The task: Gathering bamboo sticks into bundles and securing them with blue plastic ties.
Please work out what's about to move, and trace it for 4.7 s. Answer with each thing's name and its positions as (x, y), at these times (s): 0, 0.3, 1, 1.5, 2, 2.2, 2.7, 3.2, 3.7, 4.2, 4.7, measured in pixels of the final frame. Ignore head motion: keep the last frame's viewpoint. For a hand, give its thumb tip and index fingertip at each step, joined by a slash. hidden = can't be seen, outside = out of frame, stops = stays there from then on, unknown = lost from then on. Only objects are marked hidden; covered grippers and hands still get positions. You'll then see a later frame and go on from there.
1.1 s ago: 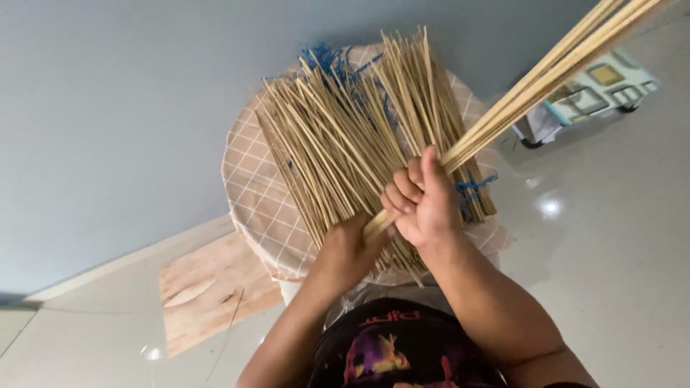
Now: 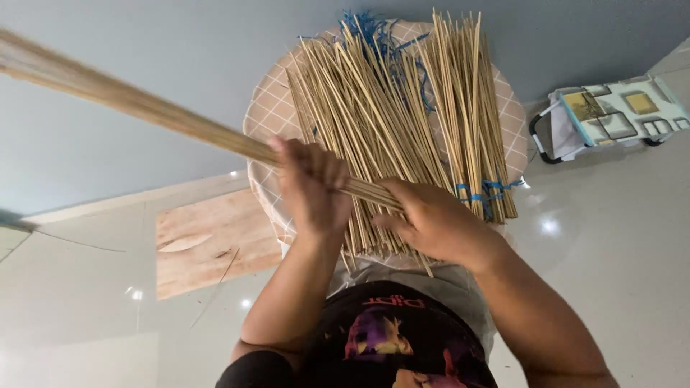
handful of bamboo sticks: (189, 124) (209, 109) (229, 119) (226, 177) (226, 204) (229, 225) (218, 198) (248, 236) (242, 222) (259, 205) (266, 189)
left hand: (275, 142)/(306, 172) (304, 152)/(338, 174) (324, 155)/(344, 188) (307, 178)/(329, 215) (306, 203)/(328, 237) (339, 232)/(349, 257) (356, 254)/(361, 255) (394, 218)/(380, 195) (308, 165)/(300, 176) (311, 160)/(300, 171) (320, 156)/(317, 165)
right hand: (381, 221)/(381, 191) (379, 219)/(385, 202) (388, 216)/(392, 214) (398, 221)/(390, 204) (377, 244)/(372, 212) (384, 269)/(379, 266) (381, 264)/(377, 288) (389, 211)/(393, 207) (420, 76)/(417, 80) (407, 62)/(410, 62) (407, 47)/(398, 43)

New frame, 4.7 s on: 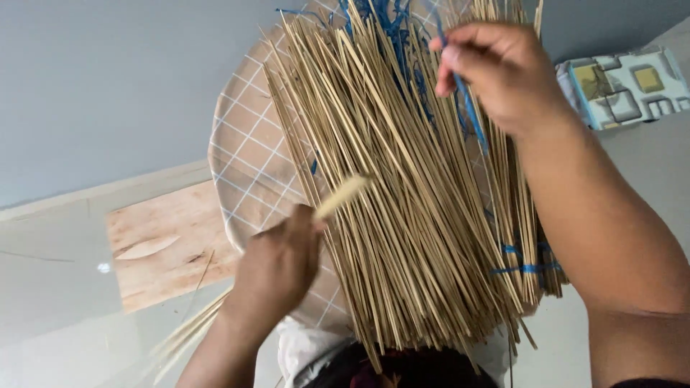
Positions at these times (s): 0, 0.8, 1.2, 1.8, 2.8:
handful of bamboo sticks: (248, 278) outside (328, 382) outside (284, 316)
blue plastic tie: (460, 84) (465, 342) (503, 362) (475, 343) outside
left hand: (322, 222)/(316, 227) (510, 370)/(557, 333) (494, 379)/(501, 348) (465, 354)/(467, 332) (470, 376)/(480, 361)
right hand: (449, 54)/(434, 46) (513, 331)/(494, 322) (569, 326)/(544, 322) (506, 346)/(498, 338) outside

